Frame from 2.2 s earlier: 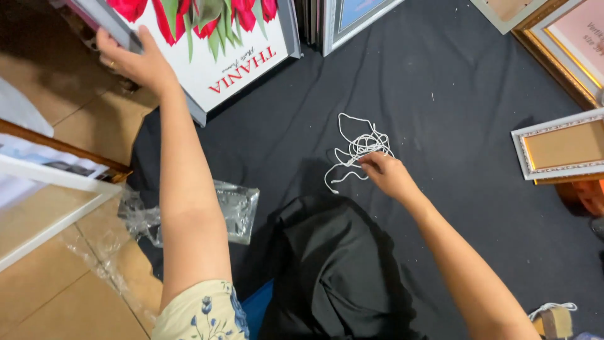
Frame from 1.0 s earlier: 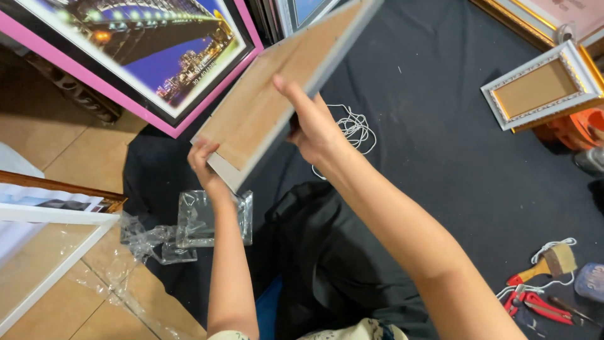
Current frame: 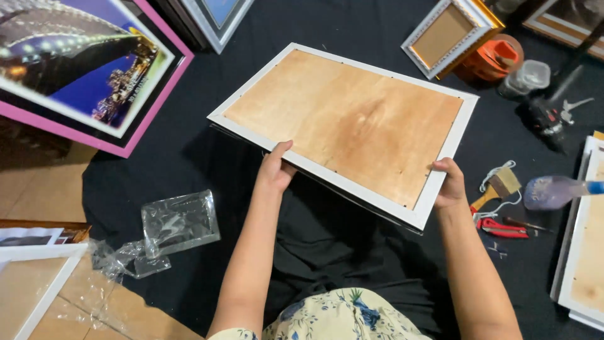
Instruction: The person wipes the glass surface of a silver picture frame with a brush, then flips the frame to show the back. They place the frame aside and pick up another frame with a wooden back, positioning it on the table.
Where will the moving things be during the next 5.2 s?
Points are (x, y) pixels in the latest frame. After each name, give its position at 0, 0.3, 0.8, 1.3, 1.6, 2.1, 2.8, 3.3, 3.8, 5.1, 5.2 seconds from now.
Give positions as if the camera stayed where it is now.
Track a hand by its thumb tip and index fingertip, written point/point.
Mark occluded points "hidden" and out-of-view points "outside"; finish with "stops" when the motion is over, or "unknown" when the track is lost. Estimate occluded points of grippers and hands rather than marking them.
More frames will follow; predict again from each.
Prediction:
silver picture frame with wooden back: (344, 125) (396, 135) (401, 135) (399, 135) (401, 135) (395, 137) (400, 144) stops
red utility knife with silver track: (504, 229) (504, 229) (504, 229) (504, 229) (504, 229) (504, 229) (523, 238) (535, 242) stops
wooden paintbrush with red tip: (496, 189) (496, 189) (496, 189) (496, 189) (496, 189) (496, 189) (511, 204) stops
left hand: (291, 143)/(287, 143) (347, 144)/(340, 140) (358, 151)/(349, 146) (366, 156)/(357, 150) (373, 161)/(363, 156) (369, 162)/(350, 163) (373, 179)/(350, 185) (369, 179)/(356, 185) (370, 178)/(353, 181) (317, 140)/(305, 139) (315, 142)/(305, 139)
right hand: (433, 164)/(422, 153) (486, 178)/(471, 166) (480, 181)/(467, 169) (477, 182)/(464, 170) (487, 177)/(471, 181) (480, 209)/(478, 202) (488, 218)/(490, 206) (467, 220)/(464, 212) (454, 222)/(457, 221) (456, 214)/(460, 213) (458, 217)/(459, 215)

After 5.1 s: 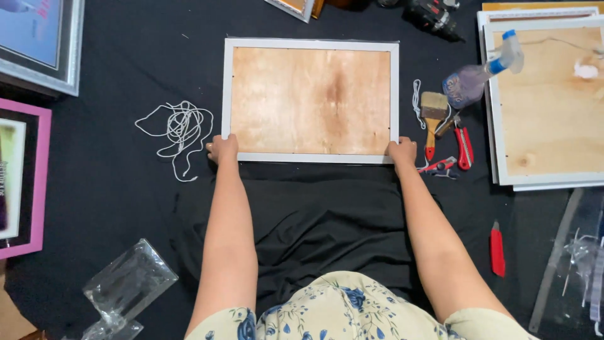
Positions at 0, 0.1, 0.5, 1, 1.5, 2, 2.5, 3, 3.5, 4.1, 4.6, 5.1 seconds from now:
red utility knife with black slider: (440, 165) (440, 165) (440, 165) (440, 165) (440, 165) (440, 165) (440, 165) (440, 165) (440, 165) (428, 169) (431, 134) (481, 130)
left hand: (230, 136)/(220, 140) (230, 138)/(221, 139) (234, 143)/(225, 144) (223, 144)/(221, 141) (235, 147)/(226, 143) (267, 145)/(233, 126) (308, 152)/(291, 120) (348, 172)/(336, 135) stops
right hand: (394, 144)/(399, 141) (397, 145)/(400, 142) (407, 148)/(406, 141) (400, 147)/(399, 142) (404, 142)/(406, 136) (400, 138)/(404, 132) (451, 105)/(449, 98) (455, 145)/(467, 138) (445, 144)/(461, 134) (422, 164)/(447, 163) (435, 114)/(439, 109) (473, 122)/(484, 121)

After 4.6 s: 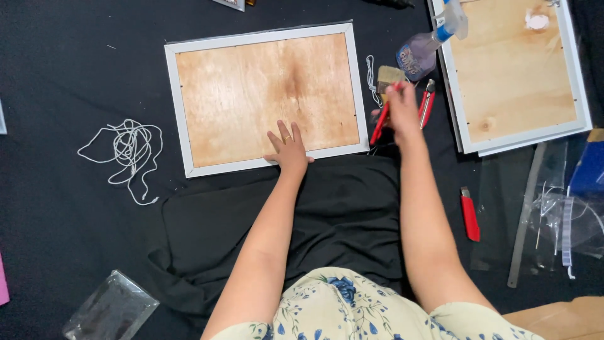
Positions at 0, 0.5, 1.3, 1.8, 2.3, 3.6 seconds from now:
red utility knife with black slider: (385, 113) (436, 100) (363, 129) (339, 143) (341, 143) (399, 136)
left hand: (311, 161)/(292, 125) (311, 162)/(294, 126) (312, 162)/(293, 126) (313, 163)/(294, 127) (300, 151)/(286, 115) (188, 145)/(173, 145)
right hand: (389, 89)/(393, 83) (430, 91)/(441, 88) (355, 123)/(369, 105) (336, 134)/(354, 121) (334, 134)/(354, 122) (375, 112)/(379, 98)

